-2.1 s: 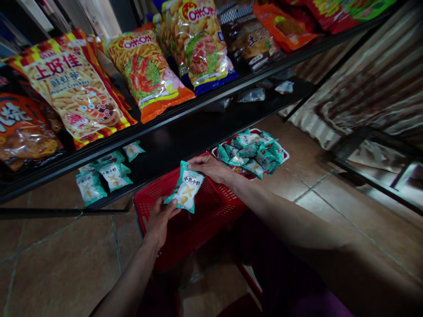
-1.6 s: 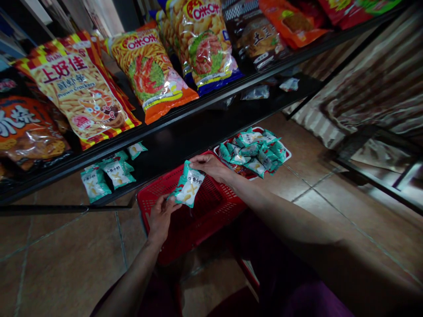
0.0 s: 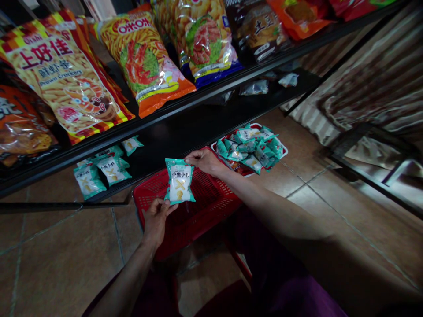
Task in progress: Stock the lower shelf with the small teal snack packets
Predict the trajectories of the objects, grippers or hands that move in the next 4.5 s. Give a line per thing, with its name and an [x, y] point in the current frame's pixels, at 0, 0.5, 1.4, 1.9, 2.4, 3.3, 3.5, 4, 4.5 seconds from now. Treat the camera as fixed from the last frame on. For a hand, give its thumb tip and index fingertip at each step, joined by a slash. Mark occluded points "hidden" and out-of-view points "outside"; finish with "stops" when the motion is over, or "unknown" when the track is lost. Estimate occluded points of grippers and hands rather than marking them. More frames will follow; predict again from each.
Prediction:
small teal snack packet: [180, 181] [183, 183] [164, 172] [164, 172] [166, 193] [160, 190] [164, 190] [165, 178] [162, 180]
left hand: [169, 199]/[166, 207] [177, 203]/[174, 208] [165, 193]/[162, 200] [157, 189]/[156, 189] [147, 184]/[146, 179] [140, 183]/[138, 186] [142, 184]/[140, 185] [147, 187]/[149, 186] [156, 186]/[155, 183]
right hand: [185, 161]/[184, 163] [184, 157]/[184, 159] [175, 182]/[172, 172] [175, 181]/[170, 170] [179, 194]/[167, 184] [175, 181]/[181, 178] [177, 178]/[181, 177] [176, 172]/[182, 172] [173, 178]/[180, 174]

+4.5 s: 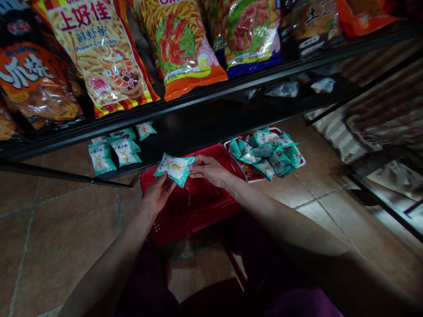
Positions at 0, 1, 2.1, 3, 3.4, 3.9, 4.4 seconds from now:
small teal snack packet: [174, 168] [179, 166] [166, 174] [172, 168] [173, 169] [173, 172] [170, 173]
left hand: [167, 174]/[166, 170] [164, 173]/[167, 173] [151, 168]/[155, 167] [151, 166]/[154, 166] [154, 170]/[151, 169] [153, 166]/[150, 166] [153, 165]/[151, 167]
right hand: [187, 168]/[193, 165] [186, 174]/[183, 172] [182, 191]/[179, 193] [185, 175]/[186, 173] [188, 174]/[190, 172] [189, 175]/[191, 175] [188, 169]/[192, 173]

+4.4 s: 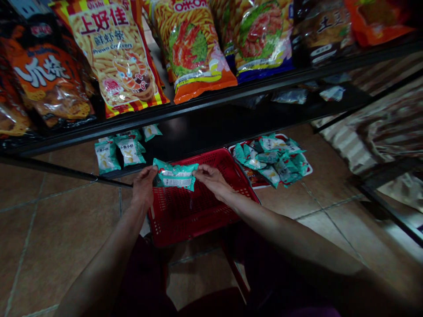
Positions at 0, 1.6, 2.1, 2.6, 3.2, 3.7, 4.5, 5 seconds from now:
small teal snack packet: [175, 175] [178, 176] [176, 167] [179, 172] [179, 174] [178, 168] [168, 151] [157, 140]
left hand: [159, 166]/[156, 168] [160, 172]/[159, 169] [159, 171]/[156, 171] [162, 171]/[160, 172] [159, 168]/[155, 171] [172, 174]/[172, 173] [170, 162]/[162, 149] [155, 148]/[148, 140]
right hand: [193, 172]/[197, 176] [200, 168]/[199, 167] [195, 170]/[196, 172] [196, 165]/[199, 167] [194, 169]/[201, 171] [192, 170]/[198, 173] [176, 162]/[179, 151] [164, 148]/[165, 141]

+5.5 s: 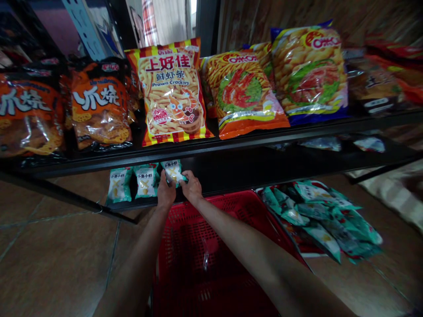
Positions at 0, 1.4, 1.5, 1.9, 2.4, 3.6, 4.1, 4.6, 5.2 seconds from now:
left hand: [173, 182]/[163, 171] [183, 179]/[168, 168] stops
right hand: [181, 181]/[181, 175] [181, 166]/[180, 163] [181, 166]/[180, 163] [183, 167]/[179, 163] [184, 168]/[179, 165] unknown

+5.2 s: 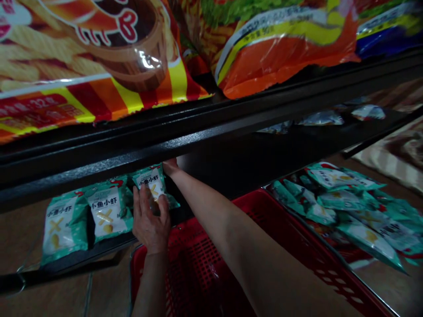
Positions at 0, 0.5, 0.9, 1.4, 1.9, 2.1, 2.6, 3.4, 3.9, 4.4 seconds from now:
left hand: [161, 196]/[142, 184] [160, 196]/[141, 183] [159, 197]/[139, 184] [157, 200]/[141, 186] [151, 211]/[146, 191] [102, 214]/[88, 197] [110, 218]/[110, 201] [127, 225]/[94, 211] [128, 217]/[95, 205] [125, 218]/[83, 207]
right hand: [154, 158]/[149, 154] [157, 158]/[151, 154] [164, 153]/[159, 155] [163, 159]/[161, 169] [169, 166]/[166, 165] [148, 170]/[146, 171] [167, 185]/[160, 178] [158, 213]/[148, 200] [101, 195]/[94, 197] [98, 190]/[105, 174]

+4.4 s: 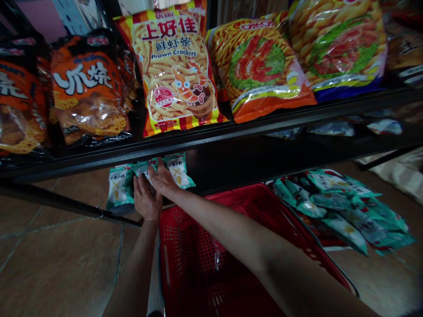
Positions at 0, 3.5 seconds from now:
left hand: [163, 186]/[139, 175] [248, 248]/[247, 236]
right hand: [150, 166]/[152, 157] [272, 243]/[254, 223]

